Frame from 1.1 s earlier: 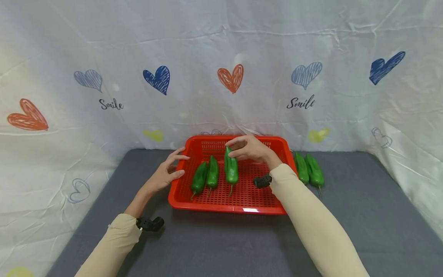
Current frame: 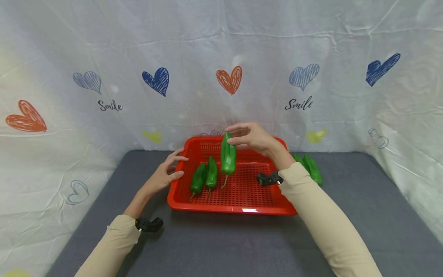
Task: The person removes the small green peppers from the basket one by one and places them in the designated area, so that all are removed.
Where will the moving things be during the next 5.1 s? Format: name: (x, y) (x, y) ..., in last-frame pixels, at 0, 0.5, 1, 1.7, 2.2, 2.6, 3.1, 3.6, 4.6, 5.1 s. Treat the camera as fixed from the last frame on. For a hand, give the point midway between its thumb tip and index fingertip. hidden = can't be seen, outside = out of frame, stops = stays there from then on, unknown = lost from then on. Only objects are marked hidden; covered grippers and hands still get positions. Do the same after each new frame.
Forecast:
small green pepper: (228, 155) (240, 155) (256, 155) (281, 158) (298, 159) (313, 160) (325, 165) (330, 167) (325, 168) (324, 168)
right hand: (225, 137) (237, 137) (254, 138) (277, 140) (295, 140) (311, 143) (324, 149) (328, 153) (324, 156) (330, 154)

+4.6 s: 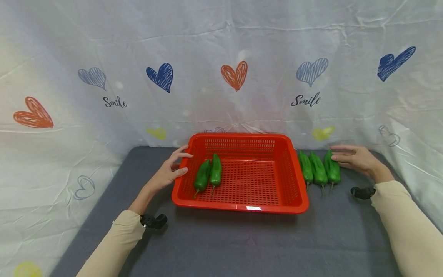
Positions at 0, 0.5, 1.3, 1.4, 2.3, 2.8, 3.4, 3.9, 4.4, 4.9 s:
right hand: (331, 154) (337, 152) (333, 140) (327, 138) (296, 130) (279, 128) (257, 127) (240, 131) (225, 138) (221, 143)

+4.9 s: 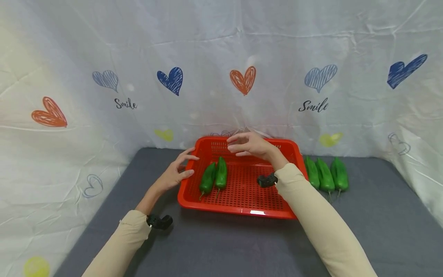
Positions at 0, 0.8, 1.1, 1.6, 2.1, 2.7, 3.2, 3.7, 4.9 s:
small green pepper: (221, 173) (221, 173) (221, 173) (222, 174) (223, 173) (223, 175) (224, 175) (225, 168) (233, 153)
right hand: (228, 146) (226, 156) (224, 159) (220, 161) (217, 163) (217, 165) (219, 165) (221, 157) (230, 141)

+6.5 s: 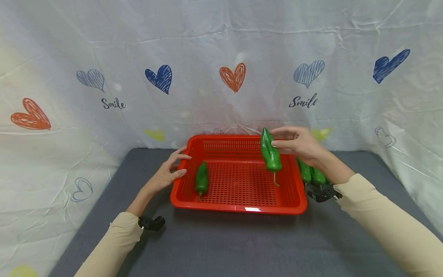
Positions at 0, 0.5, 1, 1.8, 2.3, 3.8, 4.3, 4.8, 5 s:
small green pepper: (271, 152) (291, 152) (316, 154) (343, 165) (349, 167) (344, 170) stops
right hand: (270, 139) (292, 139) (317, 142) (346, 154) (352, 159) unknown

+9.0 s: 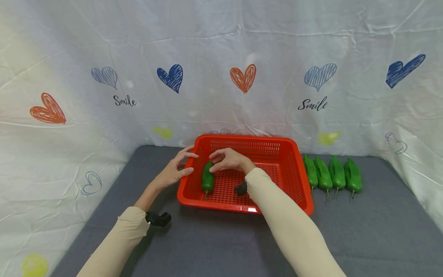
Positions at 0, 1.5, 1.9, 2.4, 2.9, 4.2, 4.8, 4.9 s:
small green pepper: (208, 178) (207, 177) (209, 175) (216, 167) (221, 161) (245, 155) (263, 157) (266, 157)
right hand: (208, 164) (205, 161) (206, 157) (212, 149) (219, 143) (242, 135) (260, 136) (262, 137)

